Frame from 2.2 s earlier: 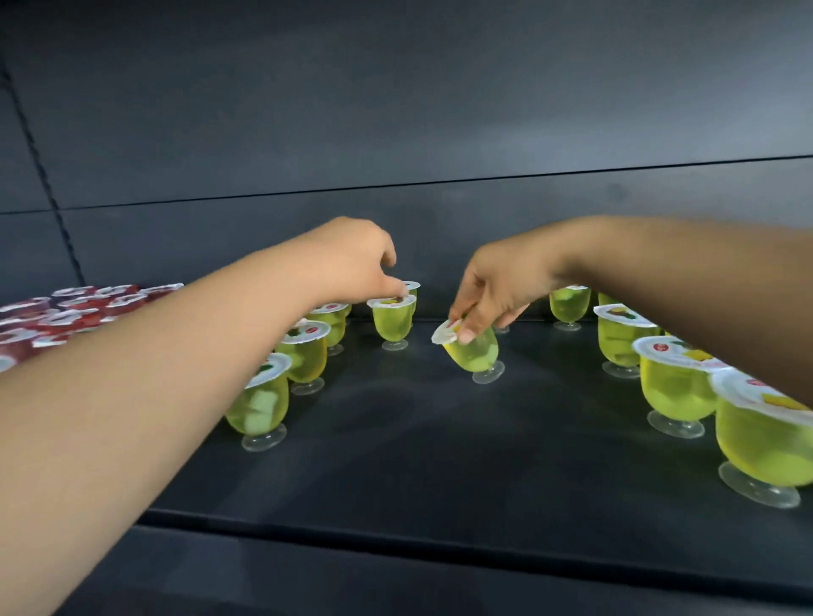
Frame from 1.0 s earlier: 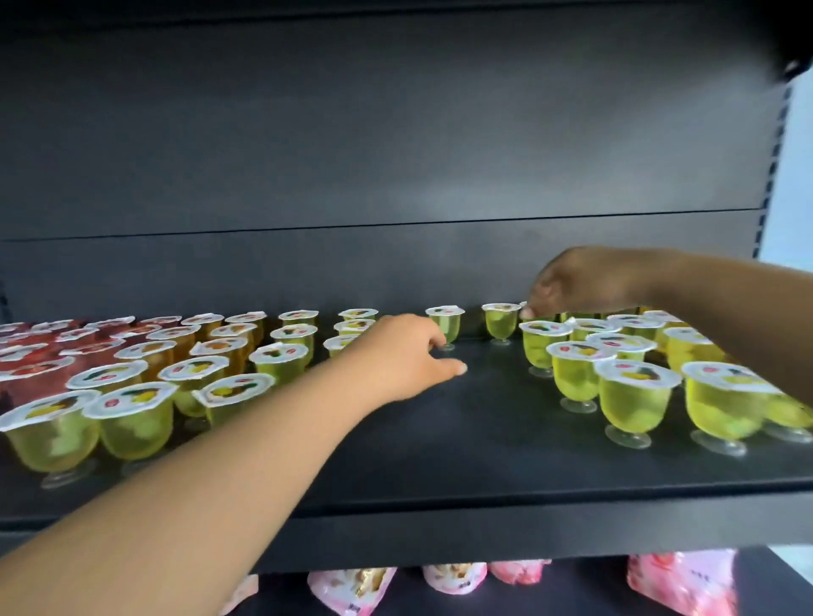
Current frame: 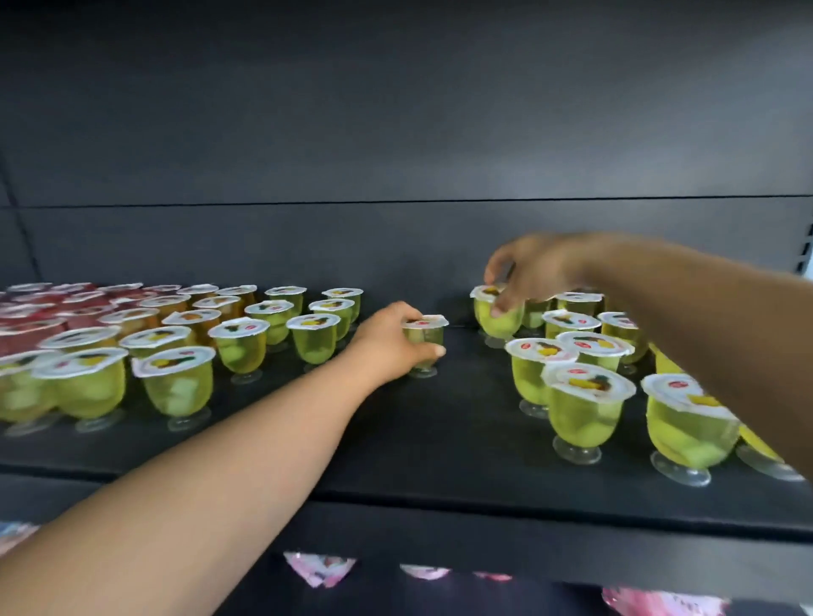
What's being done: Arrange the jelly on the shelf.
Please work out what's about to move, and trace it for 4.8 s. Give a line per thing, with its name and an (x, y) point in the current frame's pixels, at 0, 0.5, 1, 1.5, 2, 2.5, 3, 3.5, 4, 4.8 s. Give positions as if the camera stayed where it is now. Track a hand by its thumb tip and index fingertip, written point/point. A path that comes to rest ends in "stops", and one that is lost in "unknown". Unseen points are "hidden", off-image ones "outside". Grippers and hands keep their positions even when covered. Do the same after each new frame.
green jelly cup: (424, 340) (305, 372) (293, 362) stops
green jelly cup: (497, 312) (356, 362) (303, 405) (245, 405) (238, 398) stops
green jelly cup: (486, 310) (486, 310) (486, 310) (486, 310) (486, 310) (486, 310) (486, 310) (486, 310) (481, 306) (399, 306)
green jelly cup: (539, 371) (539, 371) (539, 371) (539, 371) (539, 371) (539, 371) (539, 371) (539, 371) (529, 364) (396, 332)
left hand: (442, 347)/(425, 318) (326, 383)/(282, 321) (199, 503)/(225, 465) (150, 510)/(221, 465) (263, 475)/(293, 427) (453, 368)/(433, 379) (441, 354)/(425, 367) (586, 340)/(542, 329) (548, 353)/(551, 332) (412, 325)/(381, 293)
right hand: (485, 311)/(478, 282) (332, 359)/(333, 335) (269, 432)/(291, 393) (226, 448)/(260, 449) (461, 405)/(465, 423) (621, 315)/(628, 325) (547, 281)/(553, 284) (499, 279)/(504, 279) (473, 307)/(479, 301) (393, 298)/(390, 304)

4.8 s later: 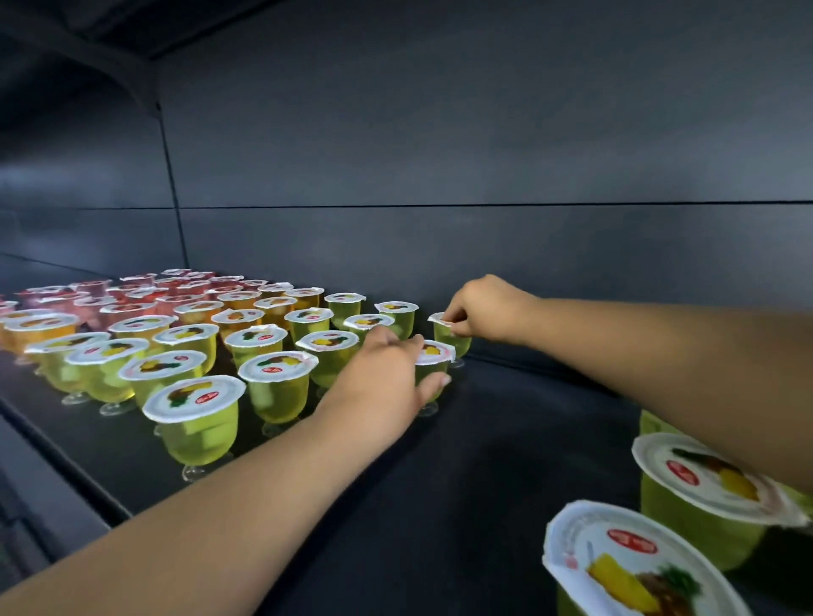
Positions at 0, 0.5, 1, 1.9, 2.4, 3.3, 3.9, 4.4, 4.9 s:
green jelly cup: (429, 368) (422, 349) (415, 350) stops
green jelly cup: (635, 578) (635, 578) (635, 578) (454, 534) (316, 457) (328, 426) stops
green jelly cup: (711, 498) (711, 498) (711, 498) (628, 474) (430, 405) (383, 378) stops
green jelly cup: outside outside outside outside outside outside outside (552, 591) (281, 464)
left hand: (448, 363)/(425, 316) (439, 340)/(410, 315) (458, 307)/(433, 265) outside/(536, 507) (359, 473)/(337, 408) (362, 432)/(334, 346) unknown
right hand: (449, 322)/(449, 329) (450, 324)/(445, 311) (511, 293)/(514, 276) (594, 469)/(562, 445) (432, 379)/(427, 370) (390, 376)/(376, 343) (777, 514)/(764, 502) outside outside

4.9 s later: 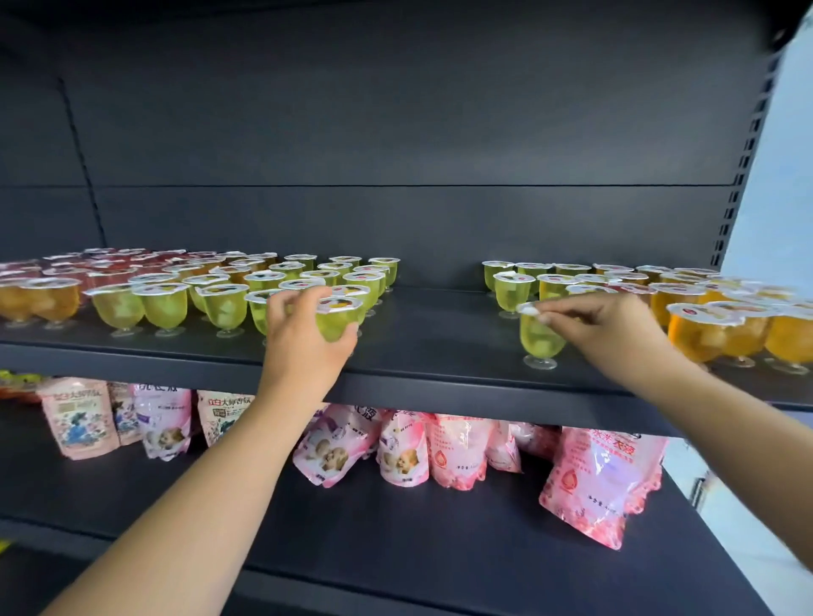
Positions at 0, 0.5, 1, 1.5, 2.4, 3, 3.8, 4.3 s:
green jelly cup: (542, 330) (459, 317) (440, 298) (415, 274) (413, 266) stops
green jelly cup: (513, 291) (513, 291) (513, 291) (513, 291) (508, 291) (488, 295) (414, 273) (413, 272)
green jelly cup: (589, 304) (589, 304) (589, 304) (589, 304) (587, 309) (555, 313) (473, 291) (469, 294)
left hand: (352, 317)/(333, 280) (343, 320)/(321, 294) (421, 327)/(410, 307) (431, 326)/(424, 312) (513, 289)/(494, 260) (495, 294)/(488, 280) (421, 279)/(407, 264) (465, 260)/(451, 245)
right hand: (537, 313)/(526, 301) (451, 317)/(442, 300) (432, 300)/(433, 279) (409, 270)/(418, 270) (576, 281)/(601, 254) (540, 304)/(561, 284) (467, 285)/(476, 274) (475, 291)/(478, 282)

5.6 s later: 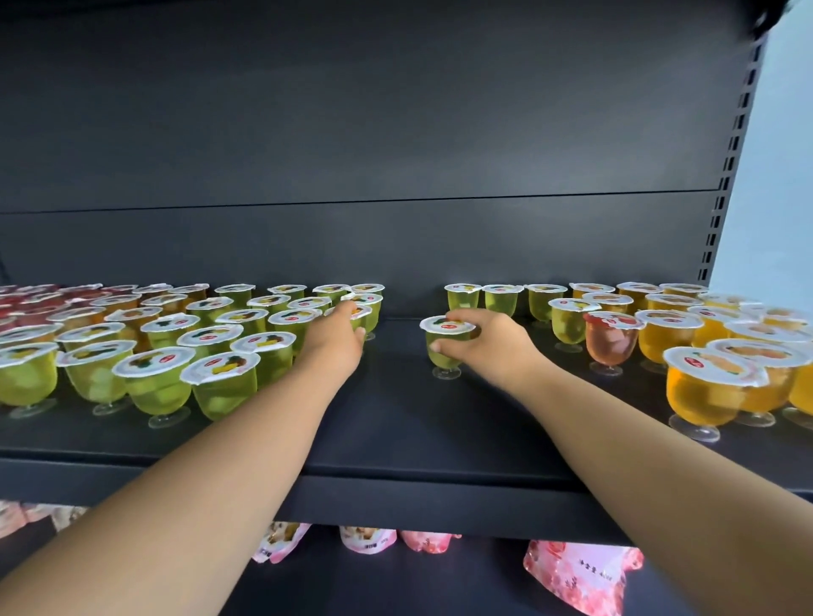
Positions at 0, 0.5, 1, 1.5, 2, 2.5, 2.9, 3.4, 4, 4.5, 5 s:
green jelly cup: (447, 343) (391, 353) (337, 347) stops
green jelly cup: (462, 297) (462, 297) (462, 297) (465, 302) (463, 303) (443, 365) (310, 395) (322, 373) (314, 377) stops
green jelly cup: (502, 300) (502, 300) (502, 300) (502, 300) (500, 301) (489, 338) (417, 394) (395, 410) (457, 326) (420, 304) (420, 298)
left hand: (356, 321)/(349, 300) (356, 396)/(350, 356) (369, 407)/(361, 417) (480, 293)/(462, 278) (467, 298)/(458, 289) (451, 359)/(435, 351) (321, 394)/(316, 354) (335, 380)/(322, 319) (449, 372)/(434, 352) (442, 380)/(426, 369) (453, 373)/(435, 381)
right hand: (432, 340)/(437, 317) (362, 365)/(382, 347) (377, 368)/(397, 342) (536, 269)/(548, 265) (497, 305)/(504, 288) (483, 349)/(489, 331) (413, 404)/(403, 378) (397, 423)/(383, 370) (457, 323)/(469, 315) (417, 304)/(437, 287) (442, 293)/(459, 293)

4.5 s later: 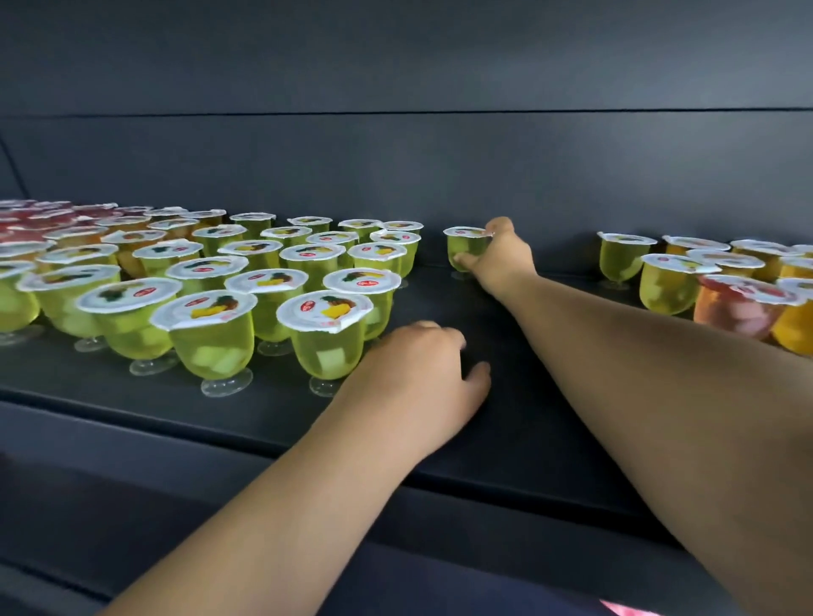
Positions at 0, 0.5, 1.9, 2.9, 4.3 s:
green jelly cup: (624, 257) (624, 257) (460, 277) (459, 254) (459, 254)
green jelly cup: (672, 283) hidden (623, 286) (501, 294) (461, 279)
red jelly cup: (738, 306) (738, 306) (738, 306) (738, 306) (737, 327)
left hand: (491, 348)/(469, 331) (507, 341)/(479, 347) (479, 243)/(465, 249) (523, 388)/(468, 359) (758, 341)/(755, 285)
right hand: (461, 249)/(488, 229) (496, 236)/(517, 239) (601, 294)/(621, 270) (484, 291)/(492, 266) outside

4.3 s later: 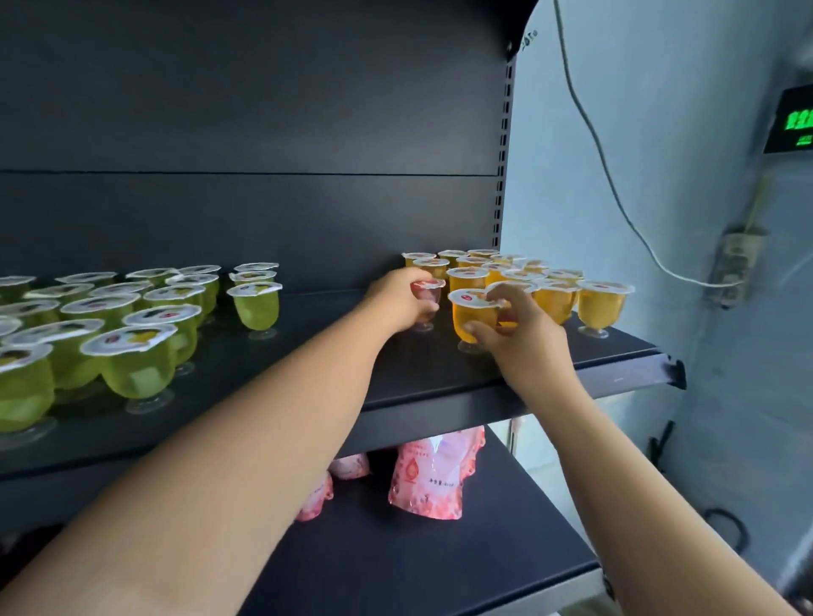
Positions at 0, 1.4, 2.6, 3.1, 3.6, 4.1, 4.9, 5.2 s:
red jelly cup: (426, 300) (254, 326) stops
orange jelly cup: (475, 315) (231, 366) (206, 372) stops
orange jelly cup: hidden (483, 314) (487, 313) (358, 295) (323, 273) (316, 270) (331, 268) (331, 268)
orange jelly cup: (602, 305) hidden (676, 269) (433, 266) (375, 272) (356, 271) (373, 265) (373, 265)
orange jelly cup: (466, 279) (466, 279) (466, 279) (466, 279) hidden hidden (464, 287) (434, 292)
left hand: (434, 305)/(431, 275) (239, 433)/(224, 428) (490, 312)/(481, 280) (359, 281)/(348, 268) (321, 275)/(313, 265) (314, 270)/(285, 244) (478, 278)/(468, 263) (447, 279)/(437, 267)
right hand: (466, 318)/(484, 285) (238, 377)/(272, 318) (650, 281)/(635, 257) (414, 270)/(413, 255) (374, 270)/(370, 265) (339, 277)/(365, 275) (510, 269)/(503, 276) (497, 280)/(493, 271)

